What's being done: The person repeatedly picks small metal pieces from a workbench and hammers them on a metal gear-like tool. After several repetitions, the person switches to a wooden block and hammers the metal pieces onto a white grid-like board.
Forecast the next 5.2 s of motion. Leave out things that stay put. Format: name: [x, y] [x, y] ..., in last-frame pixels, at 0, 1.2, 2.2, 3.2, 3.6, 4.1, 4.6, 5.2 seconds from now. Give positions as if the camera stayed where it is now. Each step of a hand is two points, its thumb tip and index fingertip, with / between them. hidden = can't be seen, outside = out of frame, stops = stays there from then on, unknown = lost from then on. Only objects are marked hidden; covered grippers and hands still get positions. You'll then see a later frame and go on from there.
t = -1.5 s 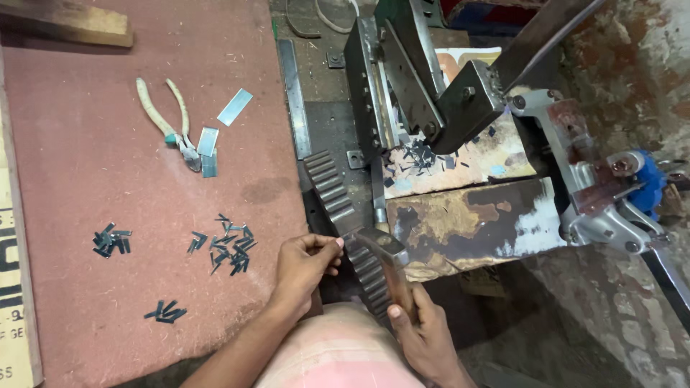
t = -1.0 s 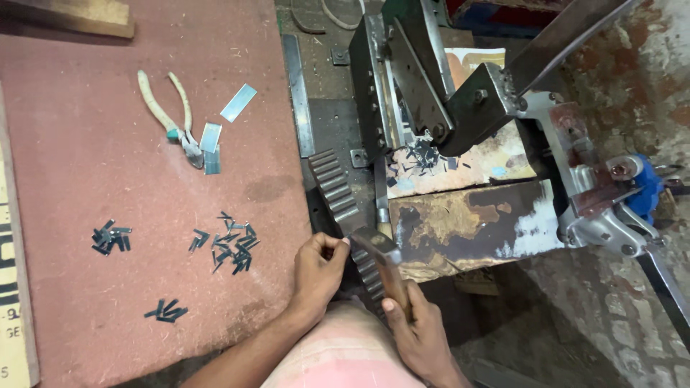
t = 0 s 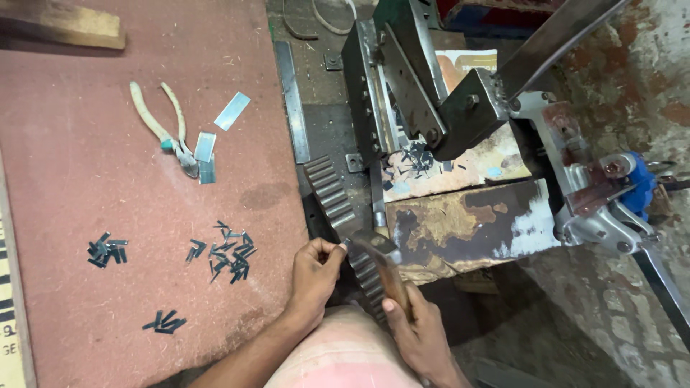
wooden-handled hammer: [390, 278] [449, 302] [400, 275] [537, 322] [485, 283] [485, 292] [423, 288] [395, 283]
small metal piece: [345, 245] [349, 243] [352, 245] [278, 262] hidden hidden hidden hidden
small metal piece: hidden hidden hidden hidden hidden [267, 250] [335, 245] [352, 248]
left hand: [345, 245]/[342, 256] [343, 247]/[341, 250] [343, 252]/[342, 248] [269, 279]/[266, 269] [213, 287]/[211, 277] [260, 259]/[260, 252] [329, 254]/[332, 248] [351, 250]/[349, 257]
right hand: [389, 302]/[392, 298] [426, 313]/[423, 311] [402, 293]/[406, 253] [478, 311]/[471, 314] [421, 265]/[431, 285] [421, 272]/[429, 289] [419, 312]/[417, 299] [398, 309]/[396, 314]

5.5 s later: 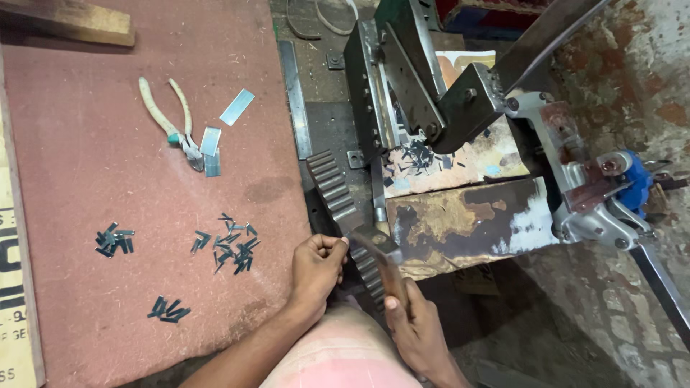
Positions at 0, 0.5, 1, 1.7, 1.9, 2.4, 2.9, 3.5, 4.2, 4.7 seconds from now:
wooden-handled hammer: [390, 275] [392, 277] [387, 275] [422, 287] [401, 274] [383, 262] [391, 266] [524, 316] [486, 268] [481, 277]
left hand: [346, 240]/[344, 248] [346, 240]/[343, 247] [345, 240]/[342, 248] [340, 240]/[338, 236] [344, 244]/[342, 238] [342, 244]/[342, 240] [342, 245]/[340, 241] [241, 286]/[236, 274] [247, 253]/[233, 237] [278, 242]/[279, 232]
right hand: [388, 296]/[388, 300] [390, 296]/[389, 298] [385, 298]/[386, 305] [416, 307]/[408, 300] [387, 295]/[403, 256] [380, 288]/[388, 251] [389, 288]/[402, 250] [465, 289]/[461, 304] [417, 246]/[431, 268] [402, 266]/[411, 266]

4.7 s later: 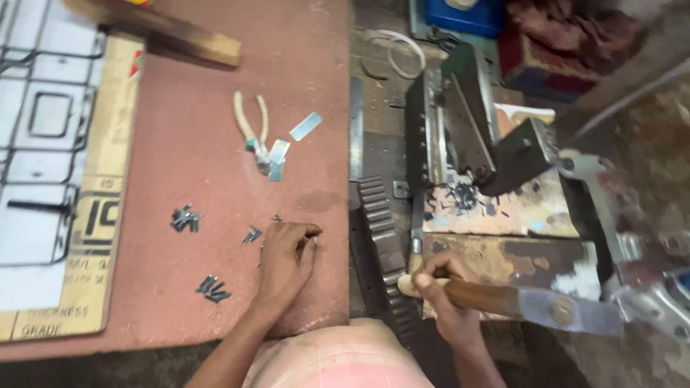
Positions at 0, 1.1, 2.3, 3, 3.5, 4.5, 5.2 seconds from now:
wooden-handled hammer: [501, 301] [412, 295] [412, 294] [442, 307] [416, 282] [408, 283] [484, 272]
small metal piece: [317, 237] [375, 254] [375, 253] [381, 252] [383, 248] [378, 250] [191, 282]
left hand: [313, 239]/[316, 230] [375, 254]/[372, 260] [374, 253]/[371, 261] [372, 253]/[370, 250] [374, 254]/[373, 250] [371, 258]/[371, 253] [185, 293]/[181, 283]
right hand: [425, 277]/[434, 280] [410, 319]/[413, 316] [405, 316]/[409, 316] [436, 324]/[431, 321] [412, 305]/[430, 273] [406, 305]/[421, 271] [428, 257]/[437, 271]

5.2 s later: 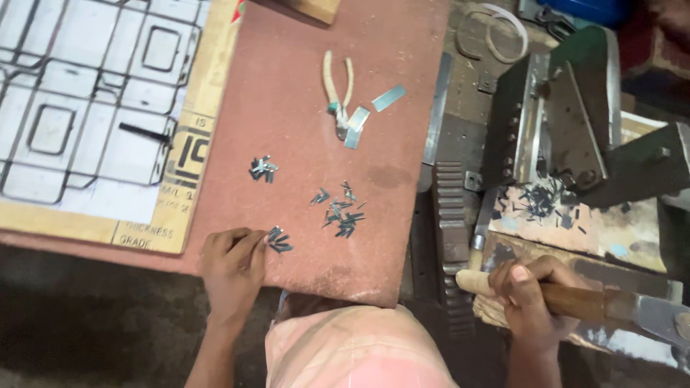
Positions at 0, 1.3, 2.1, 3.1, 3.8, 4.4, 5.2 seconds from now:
wooden-handled hammer: [582, 304] [579, 316] [580, 309] [574, 302] [600, 325] [538, 336] [477, 305]
small metal piece: hidden hidden hidden hidden hidden [417, 251] [444, 253]
left hand: [261, 241]/[260, 231] [255, 234]/[248, 221] [251, 228]/[246, 223] [271, 257]/[269, 247] [350, 225]/[348, 215] [410, 253]/[414, 251] [443, 254]/[437, 261]
right hand: [517, 271]/[522, 288] [513, 276]/[514, 297] [516, 270]/[520, 297] [509, 267]/[511, 287] [519, 280]/[519, 301] [507, 351]/[505, 325] [468, 326]/[464, 333]

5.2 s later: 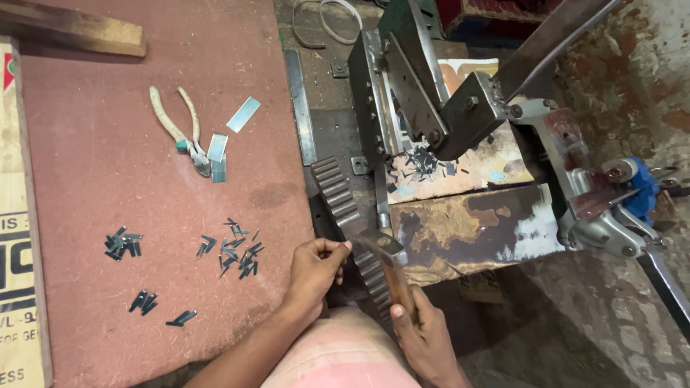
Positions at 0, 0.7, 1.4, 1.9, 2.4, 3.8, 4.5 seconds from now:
wooden-handled hammer: [396, 278] [398, 281] [391, 278] [430, 292] [412, 273] [398, 271] [506, 282]
small metal piece: [350, 242] [352, 240] [351, 242] [350, 243] [352, 238] [354, 239] [197, 305]
left hand: [349, 244]/[347, 253] [349, 242]/[347, 251] [350, 243]/[344, 255] [347, 246]/[347, 252] [345, 246]/[345, 241] [346, 247]/[345, 244] [190, 317]/[187, 306]
right hand: [393, 303]/[394, 309] [393, 304]/[393, 292] [388, 304]/[391, 309] [419, 307]/[418, 301] [395, 304]/[407, 264] [399, 295]/[406, 251] [449, 260]/[451, 268]

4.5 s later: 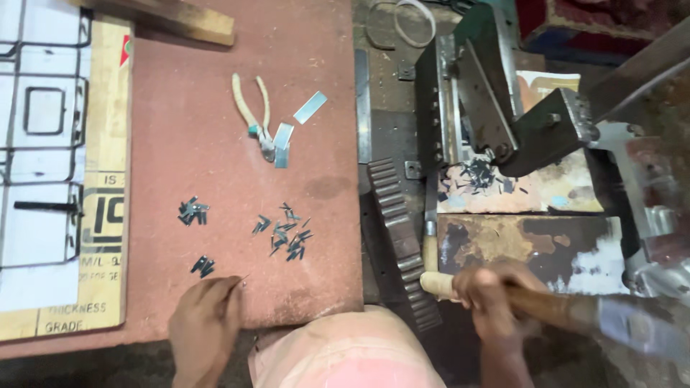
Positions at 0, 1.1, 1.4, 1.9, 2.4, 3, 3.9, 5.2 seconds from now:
wooden-handled hammer: [555, 308] [529, 296] [507, 291] [450, 290] [433, 290] [431, 290] [434, 294] [437, 278]
small metal piece: hidden hidden [291, 261] [385, 250] [393, 244] [391, 242] [392, 243] [398, 240]
left hand: [236, 288]/[235, 277] [286, 267]/[282, 259] [289, 263]/[286, 253] [378, 252]/[381, 251] [390, 247]/[388, 253] [386, 244]/[383, 253] [387, 245]/[383, 255] [390, 247]/[389, 242]
right hand: [495, 276]/[495, 284] [455, 268]/[460, 285] [440, 272]/[449, 268] [443, 310]/[436, 303] [429, 314]/[427, 309] [424, 309]/[425, 308] [425, 309]/[425, 303] [427, 295]/[447, 260]

